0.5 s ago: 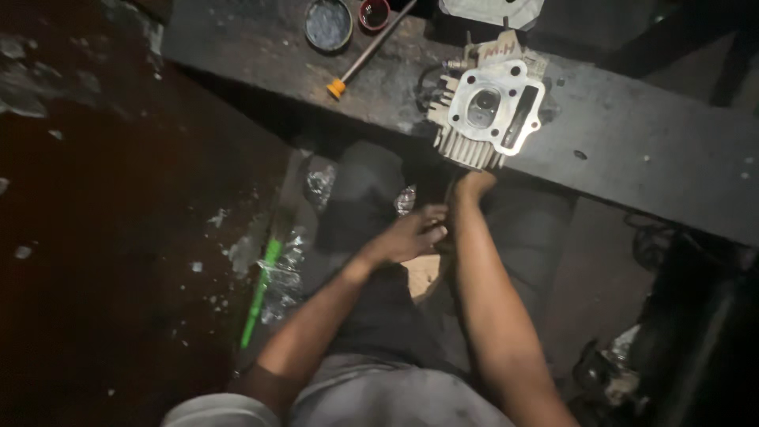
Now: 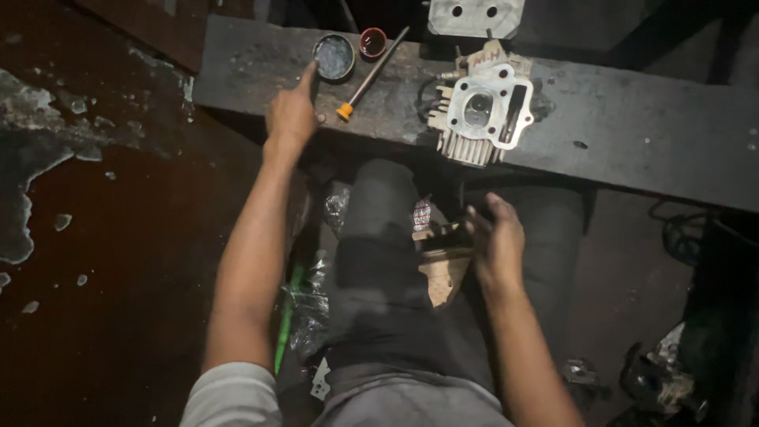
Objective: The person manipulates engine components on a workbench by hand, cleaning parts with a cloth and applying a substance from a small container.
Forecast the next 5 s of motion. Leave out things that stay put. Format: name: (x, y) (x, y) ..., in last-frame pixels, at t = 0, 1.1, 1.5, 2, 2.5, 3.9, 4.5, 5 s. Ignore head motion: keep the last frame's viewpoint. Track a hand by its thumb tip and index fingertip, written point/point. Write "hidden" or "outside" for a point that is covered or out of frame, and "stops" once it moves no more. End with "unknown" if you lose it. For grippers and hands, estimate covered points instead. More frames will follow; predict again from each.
thin dark rubber hose: (460, 197) (447, 209) (458, 199) stops
left hand: (317, 118)/(313, 62) (309, 113)/(314, 65) (314, 120)/(316, 60) (307, 116)/(311, 60) (312, 117)/(318, 63) (350, 107)/(312, 58) (470, 170)/(463, 133) (469, 171)/(468, 135)
right hand: (497, 202)/(491, 194) (451, 204)/(463, 183) (476, 197)/(477, 177) (483, 187)/(480, 176) (472, 197)/(466, 192) (452, 204)/(465, 184) (445, 205)/(459, 200) (447, 201)/(457, 204)

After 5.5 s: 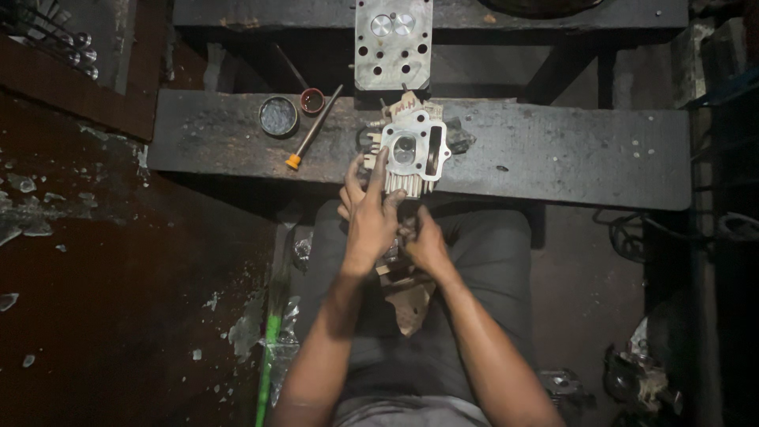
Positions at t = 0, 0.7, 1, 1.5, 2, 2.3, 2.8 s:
left hand: (402, 196)/(386, 153) (401, 195)/(385, 148) (365, 194)/(300, 187) (395, 230)/(383, 209) (415, 220)/(406, 221) stops
right hand: (403, 233)/(412, 214) (402, 236)/(406, 220) (400, 234)/(419, 210) (422, 220)/(427, 202) (510, 206)/(484, 194) (464, 204)/(449, 203) (434, 212)/(430, 212)

